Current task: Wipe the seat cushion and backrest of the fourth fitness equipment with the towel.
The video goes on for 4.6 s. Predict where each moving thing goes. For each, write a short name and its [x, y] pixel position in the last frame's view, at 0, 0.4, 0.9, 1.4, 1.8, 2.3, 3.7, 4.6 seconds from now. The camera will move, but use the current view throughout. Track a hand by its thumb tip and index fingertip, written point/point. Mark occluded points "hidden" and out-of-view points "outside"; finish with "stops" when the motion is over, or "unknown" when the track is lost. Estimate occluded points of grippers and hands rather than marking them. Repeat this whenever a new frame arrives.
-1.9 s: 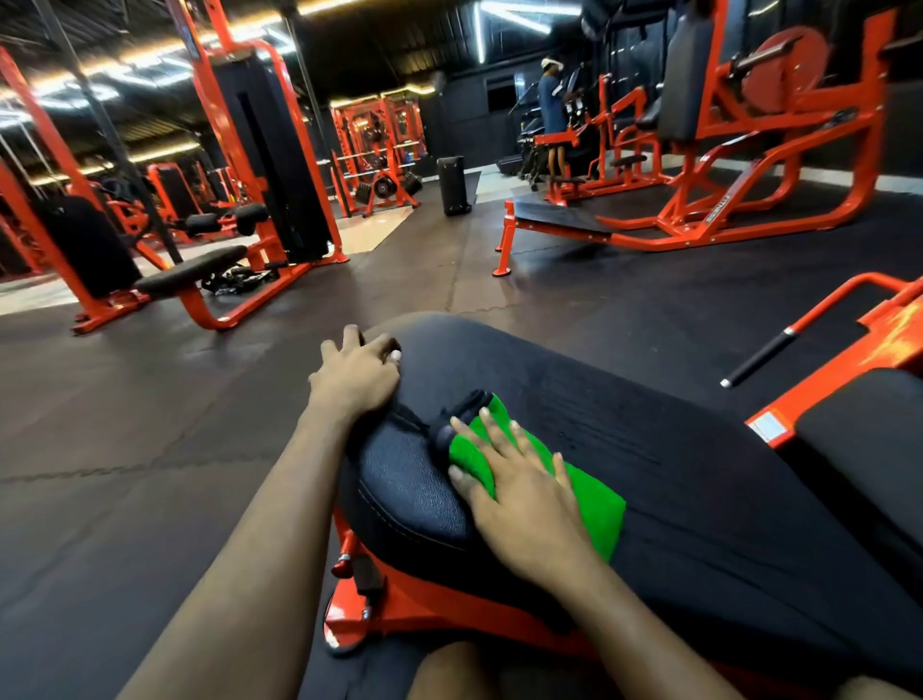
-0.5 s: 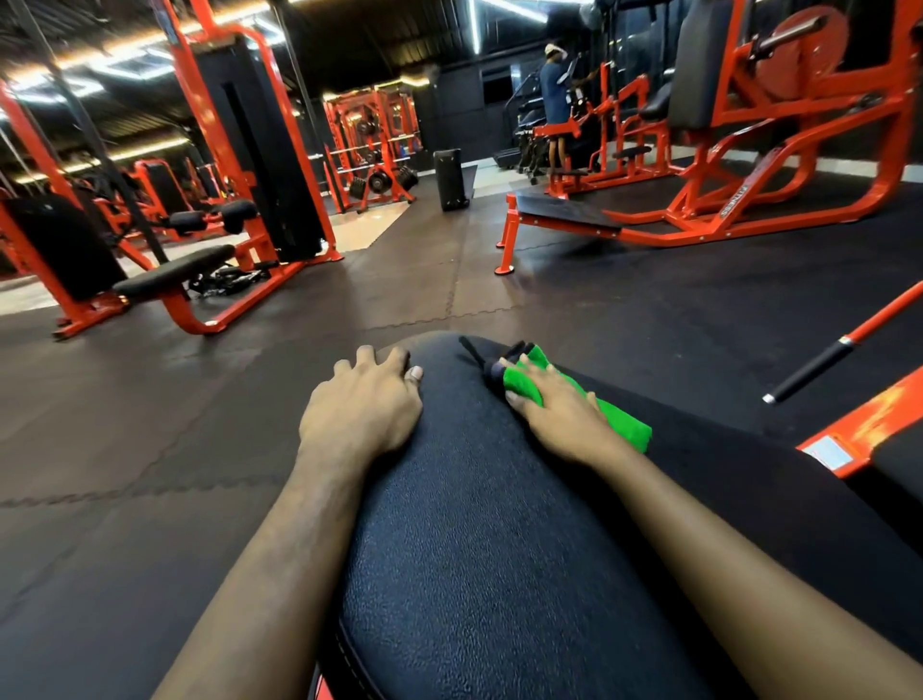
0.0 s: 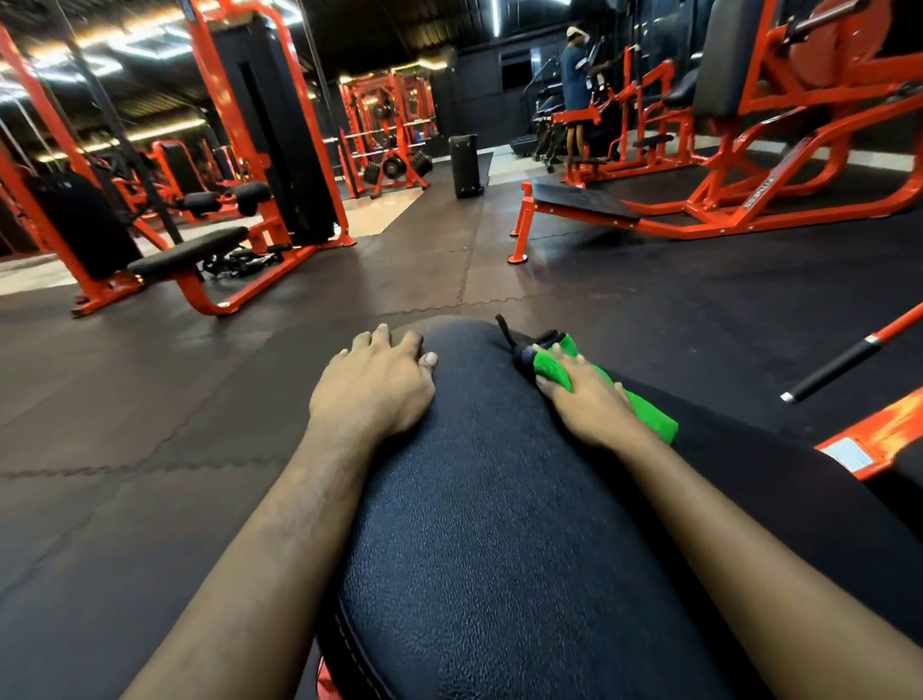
green and gray towel: [594, 387] [607, 382] [633, 390] [647, 424] [668, 469] [730, 539] outside [732, 488]
left hand: [426, 350]/[414, 345] [447, 360]/[442, 335] [448, 362]/[444, 341] [449, 363]/[443, 350] [474, 462]/[477, 429] [481, 472]/[486, 445] [583, 454]/[567, 465] [612, 363]/[592, 370]
right hand: [537, 377]/[545, 346] [560, 364]/[574, 344] [582, 380]/[595, 357] [587, 410]/[600, 380] [602, 444]/[615, 409] [642, 503]/[656, 463] [734, 633]/[716, 569] [671, 461]/[659, 424]

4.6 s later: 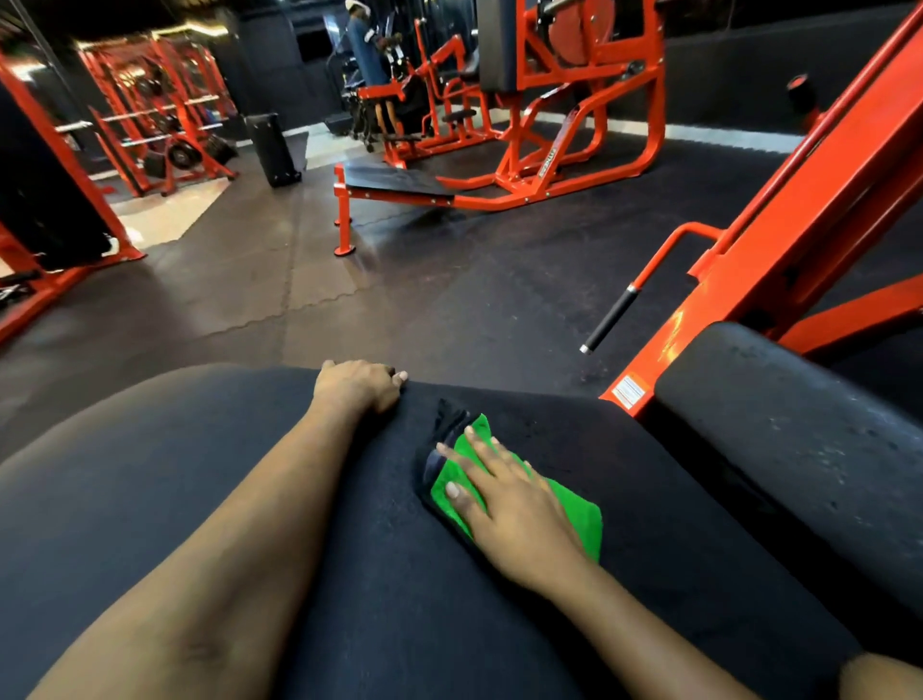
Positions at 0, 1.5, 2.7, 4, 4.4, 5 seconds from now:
green and gray towel: [509, 491] [523, 417] [538, 396] [624, 553] [642, 600] [769, 625]
left hand: [401, 374]/[388, 382] [402, 361]/[389, 382] [418, 365]/[401, 378] [493, 422]/[470, 418] [498, 427]/[474, 421] [501, 426]/[475, 420]
right hand: [448, 484]/[440, 440] [485, 404]/[489, 389] [502, 379]/[504, 382] [578, 528]/[576, 489] [596, 571]/[598, 527] [712, 579]/[722, 554]

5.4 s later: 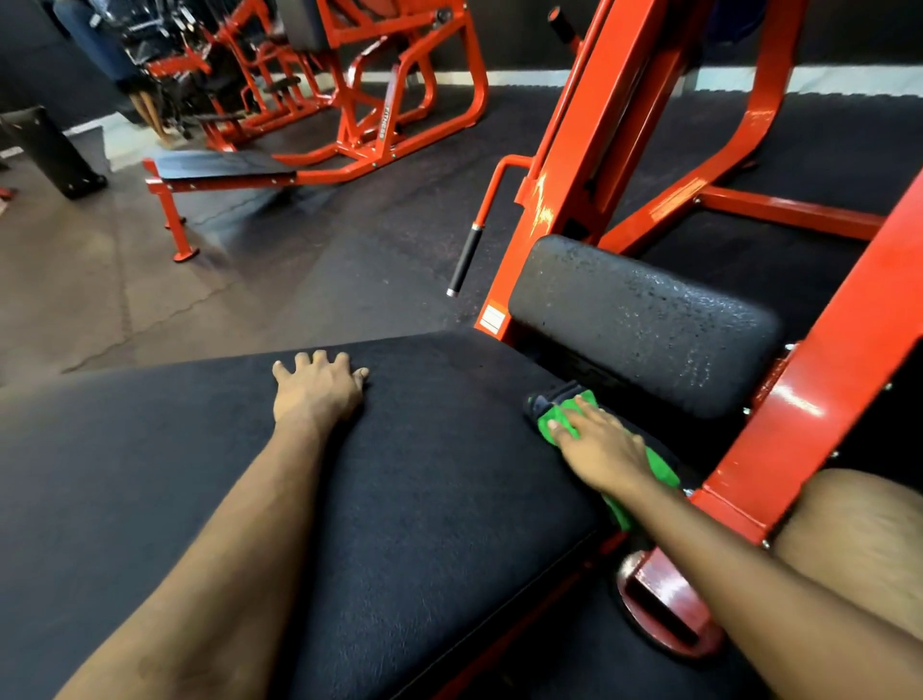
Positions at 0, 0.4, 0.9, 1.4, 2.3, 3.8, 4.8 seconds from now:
green and gray towel: [598, 450] [525, 415] [466, 371] [439, 343] [465, 334] [510, 355] [510, 343]
left hand: [362, 367]/[339, 371] [359, 349]/[340, 353] [323, 334]/[315, 354] [326, 331]/[317, 354] [323, 331]/[316, 359] [385, 331]/[374, 346] [385, 328]/[373, 345]
right hand: [548, 421]/[558, 405] [479, 408]/[470, 385] [422, 358]/[420, 348] [400, 336]/[403, 330] [436, 320]/[445, 326] [481, 352]/[485, 343] [484, 335]/[488, 328]

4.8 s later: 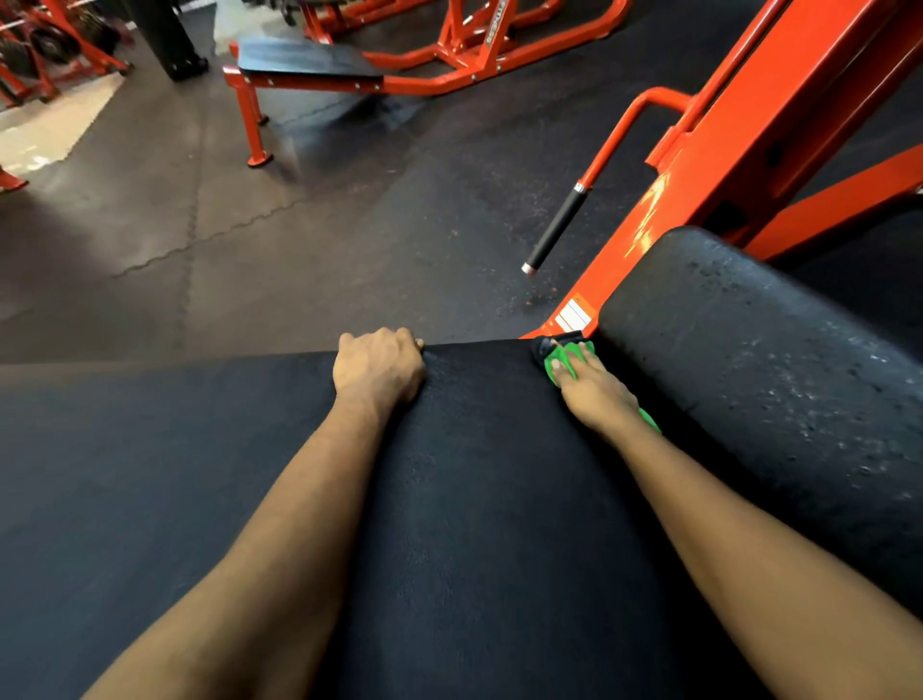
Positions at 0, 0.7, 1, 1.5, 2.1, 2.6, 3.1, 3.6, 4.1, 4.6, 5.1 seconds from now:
green and gray towel: [588, 375] [677, 498] [693, 595] [730, 658] [679, 678] [621, 426] [595, 418] [726, 574] [670, 571] [639, 622] [720, 590]
left hand: [417, 333]/[400, 349] [506, 486]/[487, 456] [513, 603]/[497, 539] [525, 614]/[505, 577] [476, 470]/[474, 455] [443, 377]/[434, 345] [441, 378]/[422, 358] [585, 518]/[632, 414] [662, 440]/[673, 403] [463, 489]/[702, 588] [508, 519]/[517, 470]
right hand: [555, 359]/[562, 344] [608, 486]/[615, 455] [634, 584]/[636, 530] [697, 625]/[704, 575] [601, 684]/[568, 583] [556, 398]/[562, 371] [533, 412]/[541, 387] [734, 478]/[696, 464] [921, 608]/[807, 491] [694, 539]/[647, 447] [766, 492]/[786, 459]

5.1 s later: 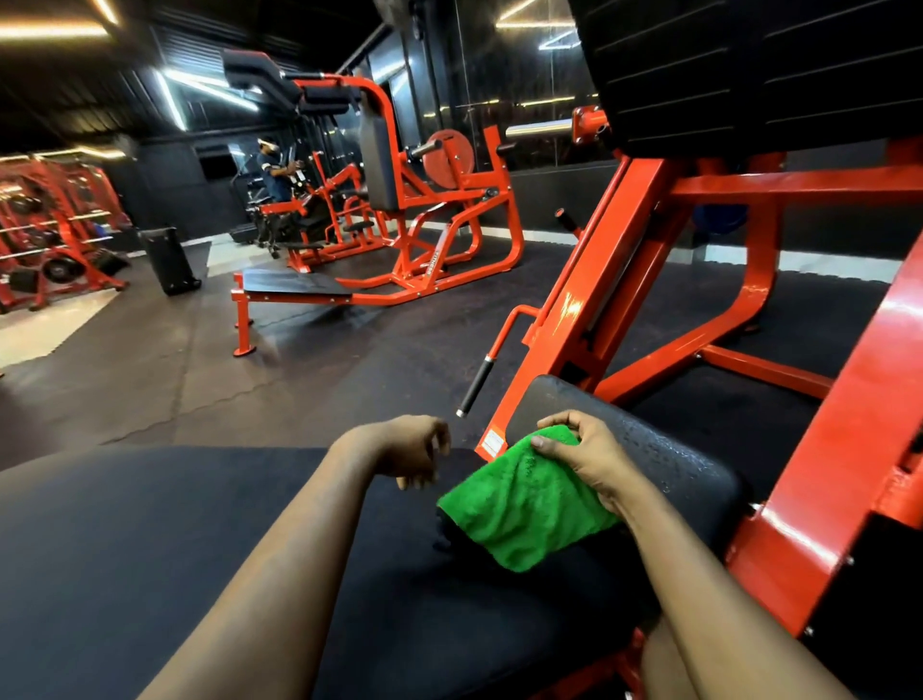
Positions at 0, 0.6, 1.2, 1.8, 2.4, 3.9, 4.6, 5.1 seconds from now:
green and gray towel: [526, 499] [618, 493] [583, 570] [619, 609] [570, 553] [469, 461] [433, 460] [371, 457]
left hand: [433, 474]/[437, 454] [494, 506]/[486, 496] [502, 533]/[492, 515] [480, 486]/[470, 477] [475, 476]/[464, 465] [421, 447]/[404, 456] [364, 437]/[355, 459] [287, 435]/[279, 454]
right hand: [531, 447]/[539, 437] [596, 465]/[609, 458] [539, 536]/[560, 515] [573, 548]/[580, 572] [551, 517]/[555, 527] [446, 443]/[442, 454] [399, 445]/[400, 454] [340, 441]/[346, 448]

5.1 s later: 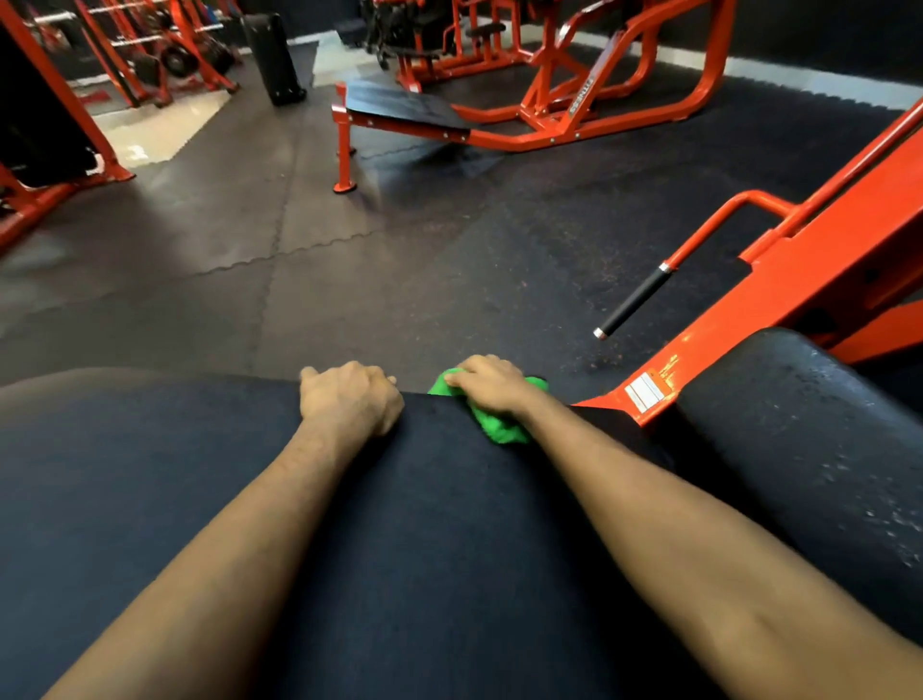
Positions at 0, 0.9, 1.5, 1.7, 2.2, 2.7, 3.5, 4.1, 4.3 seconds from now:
green and gray towel: [493, 406] [358, 392] [284, 388] [259, 384] [65, 394] outside outside outside outside
left hand: [386, 372]/[372, 390] [142, 368]/[146, 372] outside outside outside outside outside outside unknown
right hand: [455, 377]/[460, 381] [321, 365]/[329, 372] [218, 353]/[227, 352] [162, 342]/[179, 347] outside outside outside [62, 503]/[106, 456] [56, 508]/[100, 456]

